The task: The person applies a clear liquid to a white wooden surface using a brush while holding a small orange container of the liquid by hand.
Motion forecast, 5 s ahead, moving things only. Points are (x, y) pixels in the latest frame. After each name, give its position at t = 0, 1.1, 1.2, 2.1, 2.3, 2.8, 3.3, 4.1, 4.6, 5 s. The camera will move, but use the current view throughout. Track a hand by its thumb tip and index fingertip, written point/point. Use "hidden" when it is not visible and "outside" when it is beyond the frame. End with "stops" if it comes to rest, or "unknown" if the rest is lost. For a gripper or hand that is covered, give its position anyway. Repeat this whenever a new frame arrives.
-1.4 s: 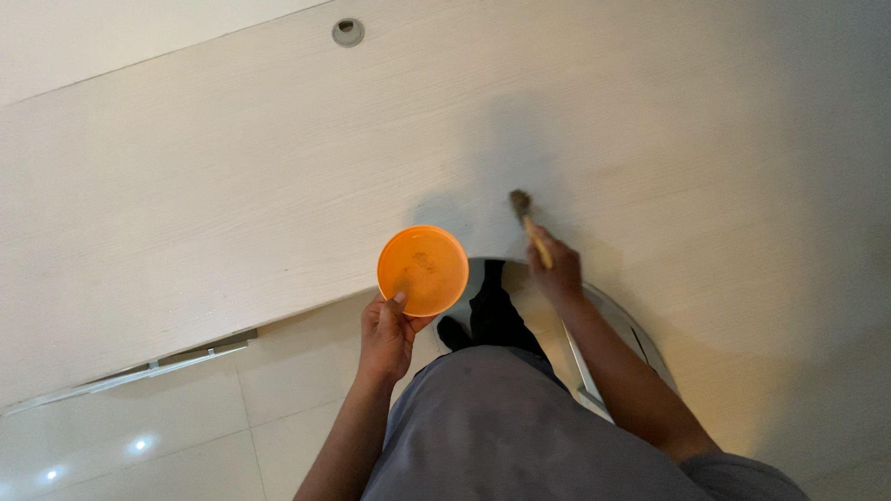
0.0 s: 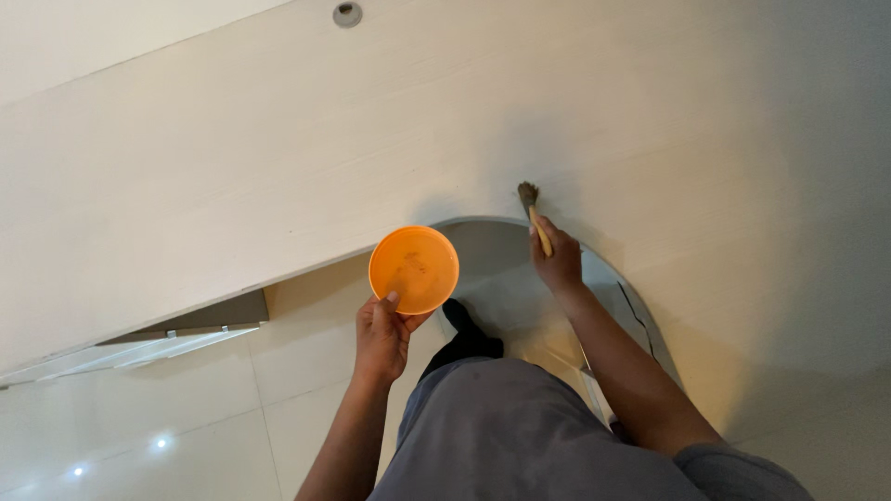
orange plastic bowl: (414, 270) (415, 263) (416, 264) (423, 263) (423, 264) (426, 264) (426, 267) (426, 266) (425, 260) (429, 258)
paintbrush with yellow handle: (536, 218) (529, 235) (544, 231) (498, 255) (499, 258) (509, 261) (559, 242) (543, 239) (547, 237) (501, 250)
right hand: (533, 230)/(539, 219) (523, 251)/(528, 234) (540, 248)/(547, 234) (496, 278)/(501, 258) (500, 276)/(506, 258) (509, 283)/(515, 263) (556, 259)/(564, 245) (536, 258)/(547, 239) (540, 257)/(549, 238) (502, 268)/(511, 249)

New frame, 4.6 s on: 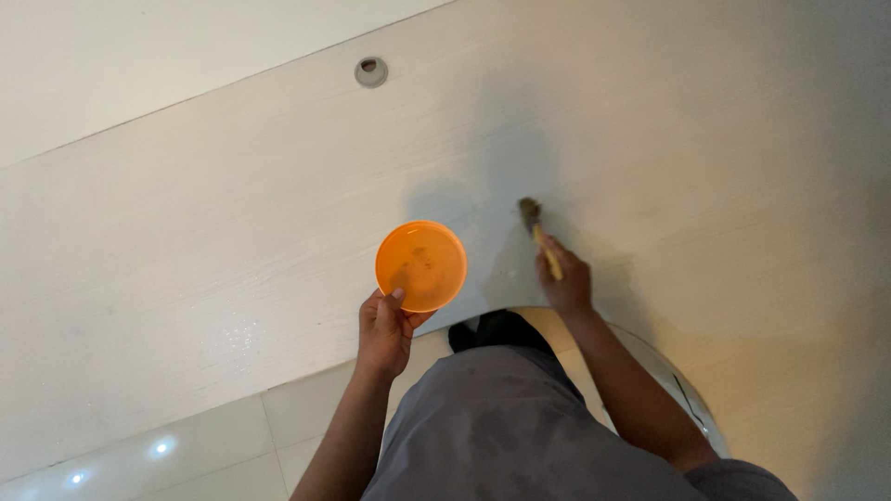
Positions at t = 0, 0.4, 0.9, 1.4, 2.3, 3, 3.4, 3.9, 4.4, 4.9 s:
paintbrush with yellow handle: (539, 235) (495, 253) (553, 233) (524, 235) (559, 215) (560, 204) (497, 214) (508, 206) (564, 172) (516, 183)
right hand: (535, 255)/(542, 237) (499, 270)/(505, 250) (554, 248)/(559, 231) (526, 253)/(531, 232) (556, 229)/(563, 213) (560, 219)/(565, 205) (498, 233)/(501, 215) (507, 224)/(511, 203) (561, 185)/(566, 171) (521, 198)/(523, 182)

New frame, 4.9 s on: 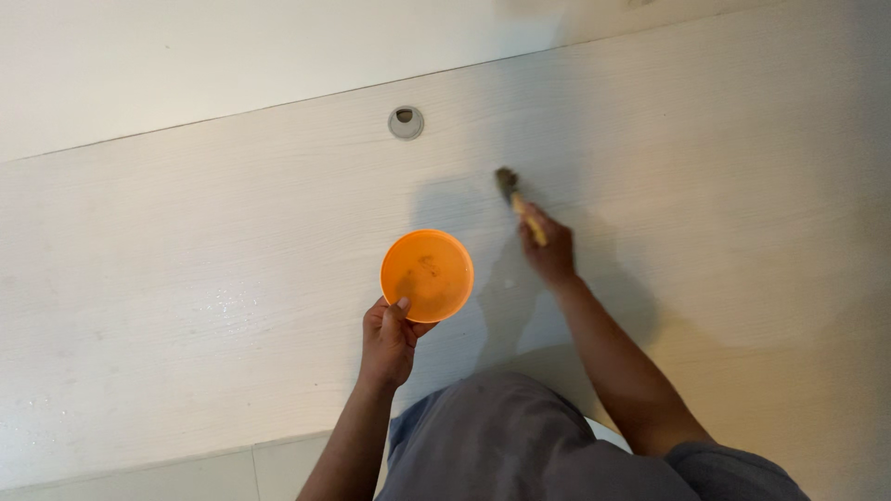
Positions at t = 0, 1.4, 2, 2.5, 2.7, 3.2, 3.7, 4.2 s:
paintbrush with yellow handle: (519, 205) (496, 194) (493, 189) (537, 161) (495, 166) (533, 157) (551, 133) (504, 138)
right hand: (523, 218)/(526, 204) (500, 207)/(502, 190) (495, 207)/(498, 191) (533, 175)/(542, 160) (497, 180)/(501, 167) (529, 168)/(537, 153) (549, 143)/(556, 130) (505, 148)/(509, 135)

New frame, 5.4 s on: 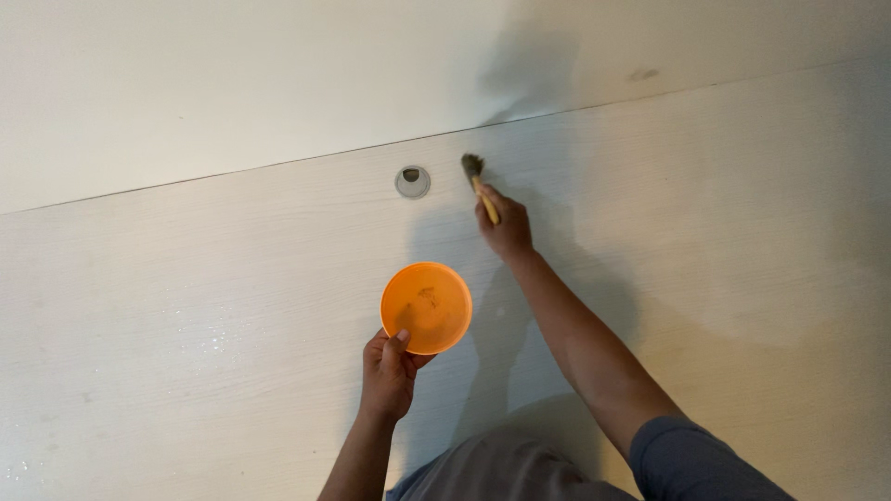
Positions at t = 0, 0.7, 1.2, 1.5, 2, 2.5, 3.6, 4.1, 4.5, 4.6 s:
orange plastic bowl: (426, 308) (427, 308) (427, 305) (426, 306) (429, 308) (431, 308) (422, 313) (416, 316) (410, 315) (408, 315)
paintbrush with yellow handle: (479, 188) (485, 200) (513, 199) (500, 206) (491, 217) (531, 211) (522, 217) (476, 225) (514, 219) (492, 229)
left hand: (401, 328)/(421, 323) (402, 326)/(423, 320) (402, 325)/(423, 319) (401, 326)/(422, 322) (404, 326)/(426, 322) (407, 325)/(426, 324) (398, 331)/(416, 328) (391, 336)/(410, 335) (384, 336)/(405, 335) (383, 335)/(405, 331)
right hand: (482, 200)/(486, 185) (485, 212)/(489, 199) (511, 208)/(521, 195) (501, 218)/(504, 203) (494, 228)/(498, 213) (527, 222)/(536, 209) (523, 226)/(524, 215) (481, 234)/(483, 223) (511, 230)/(518, 218) (489, 239)/(493, 227)

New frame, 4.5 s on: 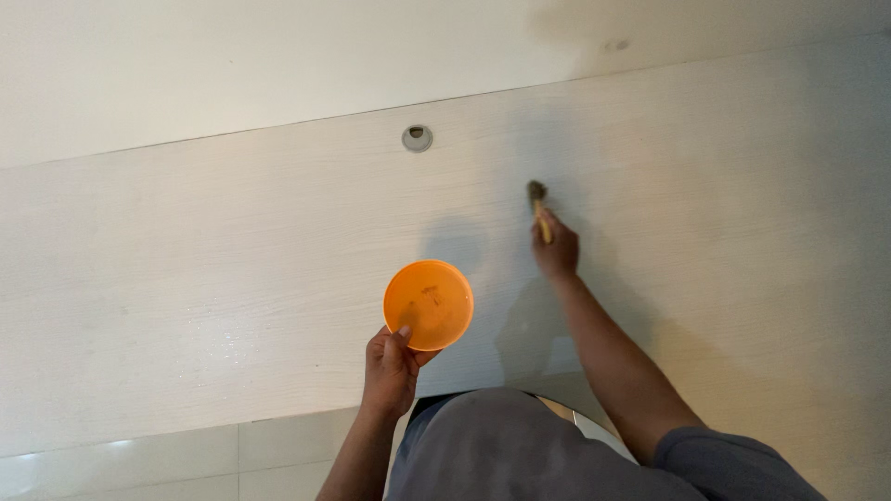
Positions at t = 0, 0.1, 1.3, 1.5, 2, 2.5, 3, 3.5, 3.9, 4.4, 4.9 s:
paintbrush with yellow handle: (539, 210) (515, 220) (559, 209) (518, 217) (554, 211) (533, 223) (498, 234) (513, 237) (553, 234) (513, 253) (504, 266)
right hand: (535, 222)/(543, 209) (511, 229)/(517, 217) (556, 219)/(561, 208) (519, 227)/(525, 214) (550, 222)/(557, 211) (532, 232)/(538, 219) (501, 248)/(502, 235) (513, 247)/(521, 232) (549, 244)/(554, 231) (517, 267)/(519, 251) (505, 280)/(511, 265)

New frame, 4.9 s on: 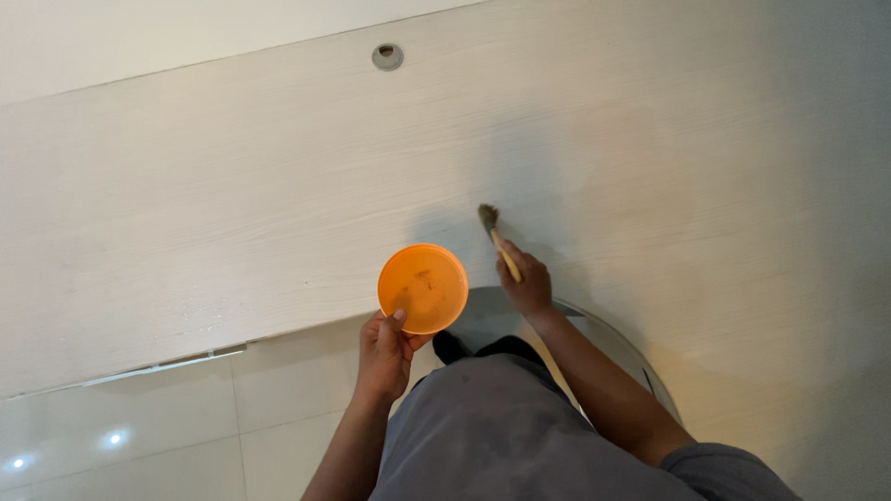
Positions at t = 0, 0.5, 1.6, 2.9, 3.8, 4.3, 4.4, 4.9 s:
paintbrush with yellow handle: (498, 241) (522, 231) (521, 235) (497, 232) (557, 213) (536, 242) (553, 240) (532, 256)
right hand: (500, 256)/(506, 240) (517, 247)/(525, 232) (520, 247)/(524, 232) (496, 244)/(499, 230) (555, 223)/(561, 214) (530, 256)/(534, 242) (550, 254)/(559, 242) (533, 273)/(539, 255)

